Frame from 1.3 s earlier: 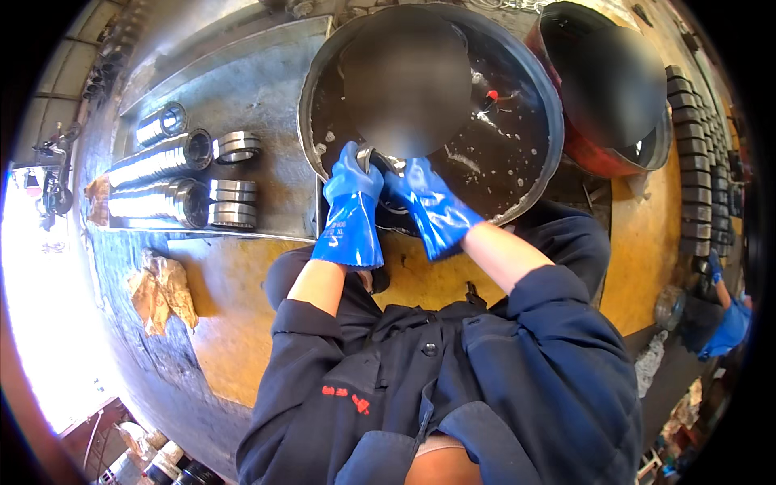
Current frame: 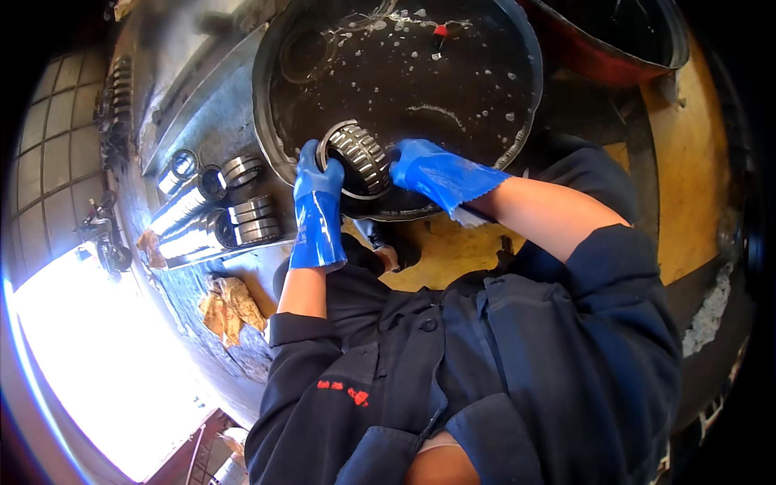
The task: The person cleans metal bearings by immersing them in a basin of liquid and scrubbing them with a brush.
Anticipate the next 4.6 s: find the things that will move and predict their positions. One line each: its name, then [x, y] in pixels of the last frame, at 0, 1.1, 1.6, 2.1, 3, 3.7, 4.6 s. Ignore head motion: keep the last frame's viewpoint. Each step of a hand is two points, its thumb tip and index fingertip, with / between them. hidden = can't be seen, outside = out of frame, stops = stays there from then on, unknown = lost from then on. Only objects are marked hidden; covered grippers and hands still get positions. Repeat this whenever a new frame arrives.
steel roller bearing: [355, 159] [344, 162] [352, 136] [376, 141] [366, 137] [338, 160] [339, 160]
scrub brush with red-tipped handle: [439, 40] [439, 40] [439, 40] [434, 53] [415, 85] [366, 86] [408, 75]
left hand: [333, 156]/[313, 138] [323, 133]/[341, 142] [362, 149]/[329, 135] [378, 171]/[357, 125] [369, 169]/[339, 129] [355, 180]/[330, 148] [393, 142]/[378, 120]
right hand: [394, 171]/[396, 165] [360, 186]/[369, 177] [432, 62]/[446, 68] [414, 77]/[415, 82] [396, 88]/[400, 104] [364, 80]/[371, 103] [392, 85]/[394, 94]

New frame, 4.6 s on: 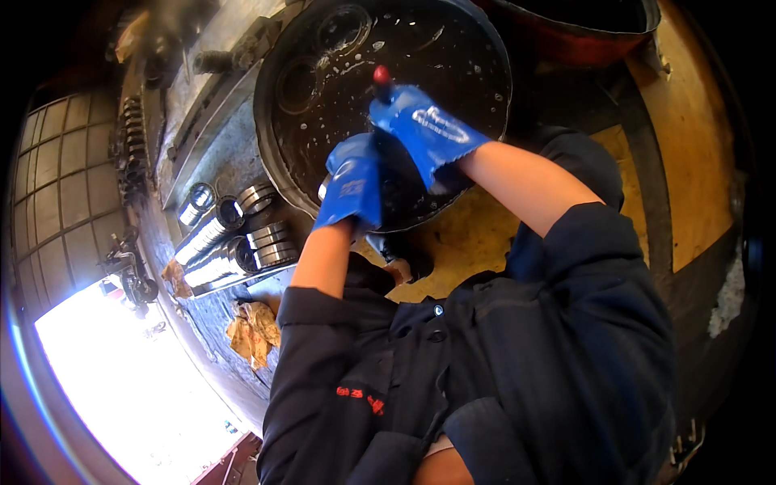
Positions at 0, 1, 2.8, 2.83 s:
steel roller bearing: [337, 184] [333, 180] [362, 150] [357, 153]
scrub brush with red-tipped handle: [383, 97] [395, 101] [437, 39] [437, 39]
left hand: [384, 161]/[369, 142] [377, 158]/[370, 148] [319, 160]/[347, 153] [320, 159]/[350, 154]
right hand: [370, 109]/[374, 116] [375, 120]/[381, 128] [349, 194]/[361, 183] [350, 192]/[359, 180]

